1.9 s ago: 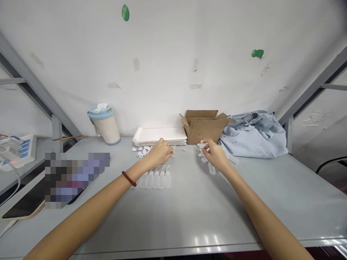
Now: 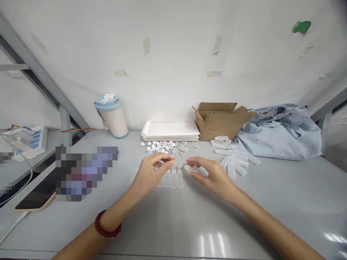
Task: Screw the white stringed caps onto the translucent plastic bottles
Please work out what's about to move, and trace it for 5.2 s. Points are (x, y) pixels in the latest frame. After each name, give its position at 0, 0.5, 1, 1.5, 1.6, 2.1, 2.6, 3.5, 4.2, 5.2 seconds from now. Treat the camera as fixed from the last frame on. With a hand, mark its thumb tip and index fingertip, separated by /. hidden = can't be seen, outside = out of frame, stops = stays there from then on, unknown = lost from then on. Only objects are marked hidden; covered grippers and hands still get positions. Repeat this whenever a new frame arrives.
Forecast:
translucent plastic bottle: (192, 170) (188, 172) (187, 172) (191, 177) (191, 177) (192, 175) (190, 178) (186, 177) (185, 177) (188, 178)
white stringed cap: (173, 159) (179, 166) (183, 170) (189, 166) (189, 166) (191, 166) (189, 169) stops
left hand: (174, 161)/(175, 160) (178, 167)/(181, 167) (182, 171)/(184, 174) (190, 181)/(192, 169) (192, 183)/(193, 167) (192, 180)/(192, 168) (190, 185)/(192, 170) (185, 185)/(188, 170) (189, 191)/(185, 168) (185, 151)/(183, 155)
right hand: (192, 171)/(186, 162) (190, 176)/(181, 168) (188, 176)/(184, 169) (188, 169)/(188, 166) (189, 168)/(189, 166) (190, 166)/(189, 166) (191, 173)/(185, 172) (189, 179)/(187, 178) (188, 182)/(189, 182) (219, 156)/(211, 150)

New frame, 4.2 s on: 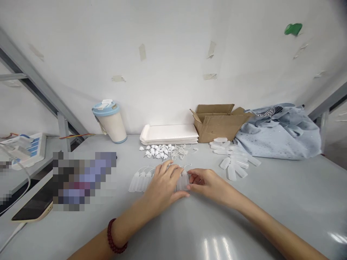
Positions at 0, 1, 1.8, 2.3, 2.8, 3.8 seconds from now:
white stringed cap: hidden hidden hidden (176, 144) (175, 147) (167, 162)
left hand: (189, 195)/(184, 172) (184, 155)/(183, 159) (173, 145)/(175, 148) (175, 142)/(177, 147) (176, 147)/(177, 151) (167, 162)/(165, 160)
right hand: (188, 186)/(189, 186) (218, 158)/(211, 152) (223, 159)/(216, 155) (221, 158)/(215, 154) (219, 157)/(215, 154) (224, 159)/(220, 164)

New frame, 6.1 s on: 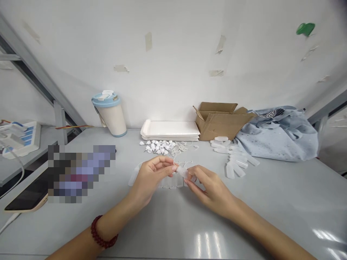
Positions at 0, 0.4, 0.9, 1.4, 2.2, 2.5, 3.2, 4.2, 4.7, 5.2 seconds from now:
translucent plastic bottle: (183, 173) (185, 174) (187, 168) (198, 164) (194, 177) (193, 178) (193, 179) (193, 177) (193, 177) hidden
white stringed cap: (176, 166) (178, 168) (179, 166) (196, 156) (193, 168) (193, 169) (192, 169) (191, 168) (191, 168) hidden
translucent plastic bottle: hidden hidden hidden hidden hidden hidden hidden (231, 173) (214, 164) (189, 170)
white stringed cap: hidden hidden hidden hidden hidden hidden hidden (200, 138) (165, 146) (180, 166)
left hand: (176, 165)/(174, 164) (180, 169)/(177, 165) (178, 168)/(176, 156) (198, 167)/(202, 157) (194, 186)/(198, 172) (194, 187)/(198, 171) (196, 188)/(198, 171) (200, 142)/(200, 146) (171, 146)/(166, 146) (182, 163)/(184, 164)
right hand: (190, 180)/(188, 182) (188, 182)/(187, 179) (190, 174)/(182, 163) (198, 162)/(193, 156) (200, 169)/(199, 178) (200, 170)/(201, 180) (199, 171)/(197, 178) (228, 167)/(236, 173) (215, 167)/(220, 171) (190, 175)/(187, 169)

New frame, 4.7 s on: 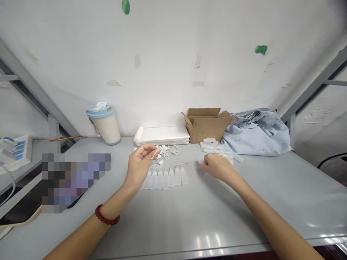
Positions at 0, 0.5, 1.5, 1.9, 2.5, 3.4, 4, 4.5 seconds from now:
translucent plastic bottle: (202, 163) (180, 170) (180, 171) (180, 171) (180, 176) (188, 178) stops
white stringed cap: (156, 149) (171, 166) (175, 168) (176, 169) (178, 165) (188, 168) hidden hidden
left hand: (161, 149)/(157, 149) (171, 163)/(173, 164) (175, 169)/(178, 167) (176, 169)/(179, 170) (184, 182)/(183, 162) (191, 183)/(194, 171) (195, 182)/(192, 176) (192, 182)/(189, 176)
right hand: (204, 166)/(208, 170) (179, 174)/(177, 169) (180, 175)/(175, 168) (179, 175)/(175, 165) (181, 165)/(174, 167) (188, 174)/(190, 182) (192, 174)/(196, 179) (190, 175)/(196, 179)

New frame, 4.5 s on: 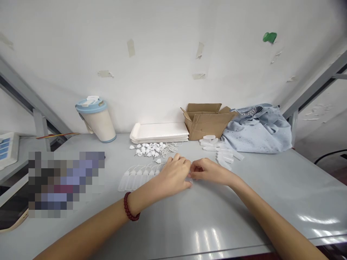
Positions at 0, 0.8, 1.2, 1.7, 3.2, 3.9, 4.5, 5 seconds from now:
translucent plastic bottle: hidden hidden hidden (219, 152) (188, 153) (194, 151) stops
white stringed cap: hidden hidden hidden (172, 147) (183, 146) (191, 147) (189, 150) (192, 149)
left hand: (192, 182)/(189, 176) (155, 161)/(154, 161) (152, 157)/(154, 161) (170, 148)/(174, 147) (184, 148)/(187, 148) (190, 151)/(193, 153) (191, 148)/(194, 150) (194, 149)/(198, 152)
right hand: (189, 175)/(195, 179) (210, 160)/(215, 165) (215, 159)/(218, 164) (224, 157)/(225, 161) (192, 156)/(188, 153) (192, 154)/(188, 147) (190, 158)/(190, 151) (191, 158)/(192, 148)

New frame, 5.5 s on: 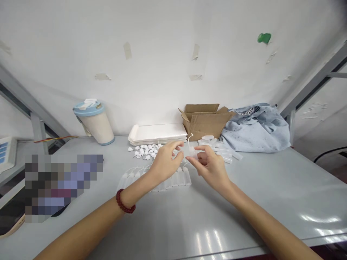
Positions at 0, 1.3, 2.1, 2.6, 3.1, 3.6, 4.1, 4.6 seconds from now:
translucent plastic bottle: (191, 149) (194, 176) stops
white stringed cap: (185, 146) (193, 168) (190, 168) (190, 168) (190, 168) (190, 168) (190, 168) hidden
translucent plastic bottle: hidden hidden (208, 149) (208, 148) (203, 149) (200, 149) (184, 156) (185, 157)
white stringed cap: hidden hidden hidden hidden hidden (159, 134) (171, 146) (182, 151)
left hand: (181, 151)/(187, 146) (197, 184)/(195, 175) (161, 152)/(163, 155) (160, 157)/(161, 162) unknown
right hand: (189, 157)/(194, 152) (202, 167)/(194, 172) (218, 147)/(214, 148) (215, 151)/(209, 148) (210, 153)/(205, 149) (205, 152)/(201, 148) (186, 160)/(183, 154) (186, 162)/(183, 151)

